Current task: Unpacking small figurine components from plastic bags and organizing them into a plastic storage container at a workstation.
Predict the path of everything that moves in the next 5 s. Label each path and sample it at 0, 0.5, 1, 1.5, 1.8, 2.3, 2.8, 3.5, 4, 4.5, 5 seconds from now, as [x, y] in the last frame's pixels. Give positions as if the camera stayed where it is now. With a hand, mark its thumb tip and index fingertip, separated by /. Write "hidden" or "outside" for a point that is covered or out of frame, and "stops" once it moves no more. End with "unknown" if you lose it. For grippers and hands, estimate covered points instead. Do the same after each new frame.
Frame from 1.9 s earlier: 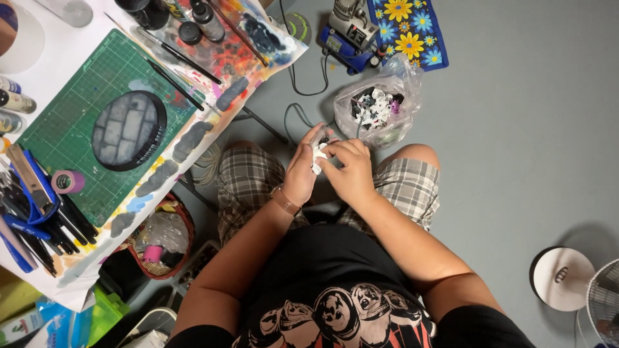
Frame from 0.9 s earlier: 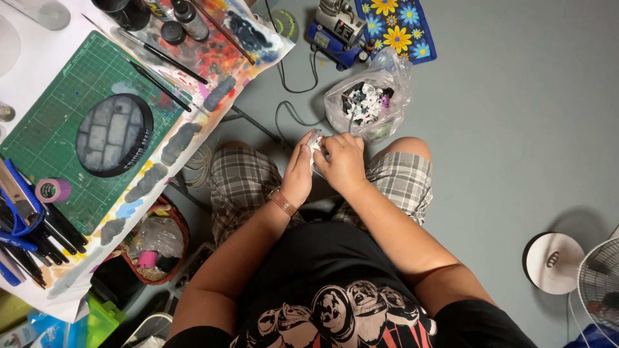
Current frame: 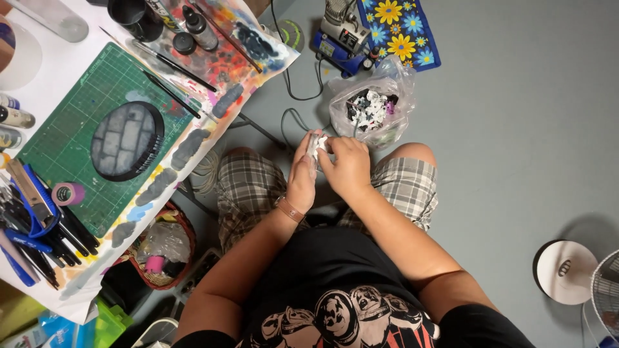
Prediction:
small clear hinged plastic box: [316, 150] [321, 146] [334, 162] [342, 157] [343, 158] [345, 157] [342, 163] [348, 162] stops
crumpled paint-stained white tissue: [319, 146] [322, 145] [337, 156] [343, 162] [344, 166] [345, 166] [346, 168] [345, 170] [347, 172] [348, 171] [352, 174]
left hand: [309, 154]/[313, 129] [320, 163]/[319, 131] [336, 174]/[331, 136] [340, 175]/[335, 140] [342, 177]/[339, 141] [339, 175]/[340, 143] [338, 171]/[342, 148] [342, 175]/[344, 148] [344, 177]/[346, 150] [345, 178]/[349, 151] [342, 178]/[351, 156]
right hand: [320, 149]/[328, 147] [326, 148]/[326, 144] [339, 158]/[337, 149] [344, 161]/[340, 150] [343, 162]/[341, 154] [344, 170]/[348, 155] [349, 173]/[346, 157] [342, 178]/[338, 167] [342, 177]/[337, 172] [343, 173]/[343, 173] [346, 171]/[347, 175]

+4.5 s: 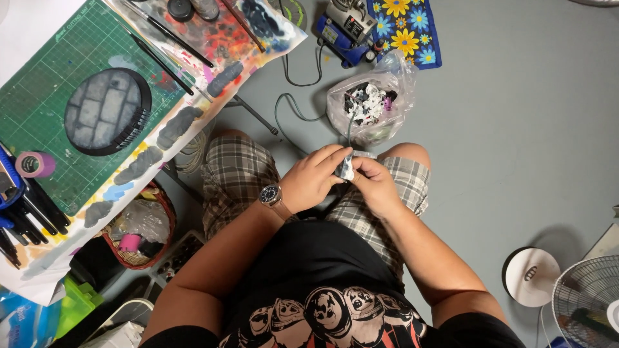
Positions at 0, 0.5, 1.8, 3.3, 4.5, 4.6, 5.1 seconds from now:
left hand: [343, 176]/[350, 148] [341, 175]/[352, 154] [343, 177]/[354, 163] [336, 181]/[343, 161] [350, 184]/[352, 155] stops
right hand: [342, 170]/[341, 170] [344, 168]/[345, 172] [344, 176]/[343, 179] [349, 175]/[349, 180] [351, 165]/[357, 168] [351, 164]/[356, 167] [350, 162]/[353, 164]

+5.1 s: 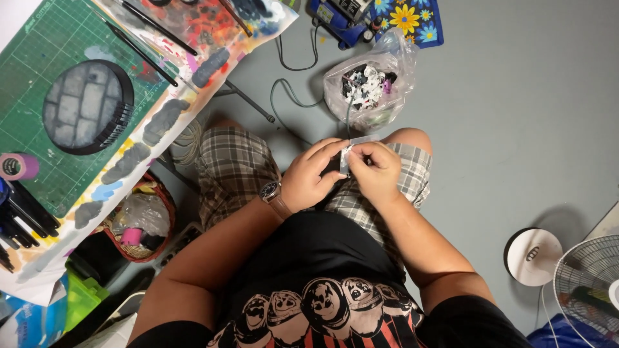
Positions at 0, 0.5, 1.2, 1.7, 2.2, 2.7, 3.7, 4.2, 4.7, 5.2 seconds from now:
small clear hinged plastic box: [349, 153] [347, 152] [341, 145] [344, 145] [343, 143] [335, 144] [339, 150] [337, 156] [342, 149] [343, 148]
crumpled paint-stained white tissue: [347, 153] [345, 153] [340, 146] [335, 151] [334, 148] [335, 151] [335, 158] [333, 152] [338, 158] [343, 156]
left hand: [344, 171]/[346, 141] [341, 168]/[343, 140] [339, 162]/[339, 133] [335, 164]/[339, 138] [329, 160]/[335, 139] [329, 161]/[326, 133] [329, 170]/[334, 137] [329, 171]/[335, 140] [329, 167]/[334, 134] [333, 168]/[335, 137]
right hand: [347, 150]/[350, 151] [347, 149]/[347, 145] [343, 147]/[344, 143] [340, 155]/[337, 154] [332, 152]/[329, 147] [338, 149]/[339, 151] [338, 163]/[341, 162] [336, 154]/[338, 153] [341, 156]/[342, 157] [346, 155]/[342, 154]

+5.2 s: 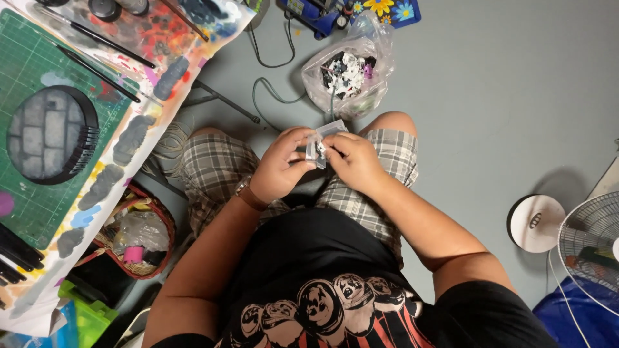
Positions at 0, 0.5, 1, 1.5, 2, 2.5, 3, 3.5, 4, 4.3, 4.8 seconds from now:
small clear hinged plastic box: [321, 141] [322, 131] [327, 135] [329, 141] [281, 132] [279, 144] [292, 145] [294, 147] stops
crumpled paint-stained white tissue: [321, 149] [320, 147] [323, 150] [327, 149] [359, 127] [366, 128] [309, 153] [292, 159] [296, 162] stops
left hand: [314, 162]/[311, 131] [315, 151]/[310, 118] [321, 156]/[319, 125] [319, 158]/[322, 131] [277, 152]/[267, 119] [264, 163]/[264, 125] [283, 162]/[279, 126] [295, 167]/[289, 133] [298, 170]/[293, 137] stops
right hand: [324, 147]/[320, 147] [321, 150]/[317, 146] [323, 157]/[323, 160] [326, 153]/[328, 153] [358, 130]/[360, 133] [363, 133]/[366, 136] [315, 155]/[311, 153] [294, 157]/[295, 157] [299, 160]/[298, 161] [301, 157]/[303, 159] [302, 159]/[311, 161]

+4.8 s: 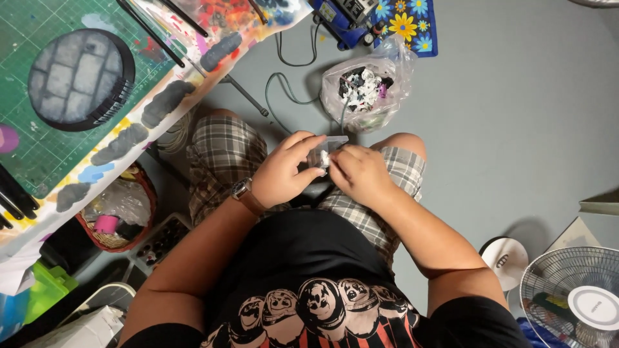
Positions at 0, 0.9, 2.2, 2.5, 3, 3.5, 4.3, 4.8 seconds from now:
small clear hinged plastic box: [325, 152] [327, 157] [331, 159] [328, 160] [319, 149] [314, 164] [314, 162] [312, 173]
crumpled paint-stained white tissue: [324, 159] [328, 167] [327, 166] [325, 164] [321, 156] [314, 154] [311, 169] [307, 166]
left hand: [320, 171]/[323, 140] [322, 176]/[328, 145] [319, 175]/[330, 155] [317, 173]/[327, 149] [307, 164]/[312, 134] [308, 160]/[316, 139] [313, 150]/[313, 153] [313, 150]/[311, 159]
right hand: [328, 160]/[336, 164] [332, 168]/[333, 173] [327, 164]/[322, 157] [327, 162]/[329, 164] [329, 160]/[327, 159] [319, 156]/[325, 159] [316, 170]/[317, 170] [309, 171]/[319, 171]

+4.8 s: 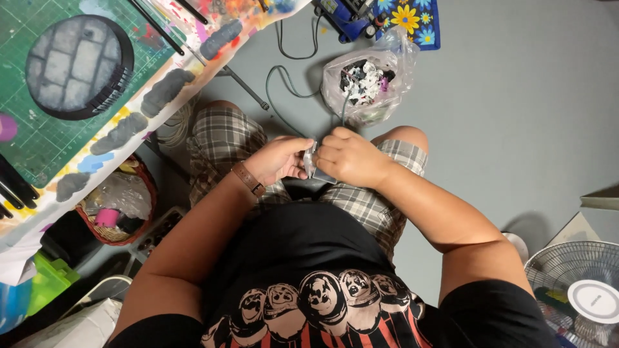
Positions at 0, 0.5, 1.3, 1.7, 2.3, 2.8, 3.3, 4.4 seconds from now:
small clear hinged plastic box: [313, 165] [311, 165] [320, 139] [299, 124] [292, 120] [317, 135] [307, 141] [192, 88]
crumpled paint-stained white tissue: [309, 158] [310, 157] [319, 135] [333, 132] hidden hidden hidden hidden
left hand: [315, 142]/[312, 152] [312, 142]/[312, 150] [317, 154]/[321, 124] [297, 138]/[292, 109] [287, 137]/[281, 107] [300, 156]/[300, 118] [295, 168]/[285, 129] [167, 95]/[160, 85]
right hand: [311, 162]/[322, 163] [309, 164]/[321, 166] [325, 138]/[324, 141] [340, 132]/[337, 132] [409, 75]/[408, 72] [390, 105]/[385, 116] [325, 136]/[317, 129] [316, 126]/[318, 132]

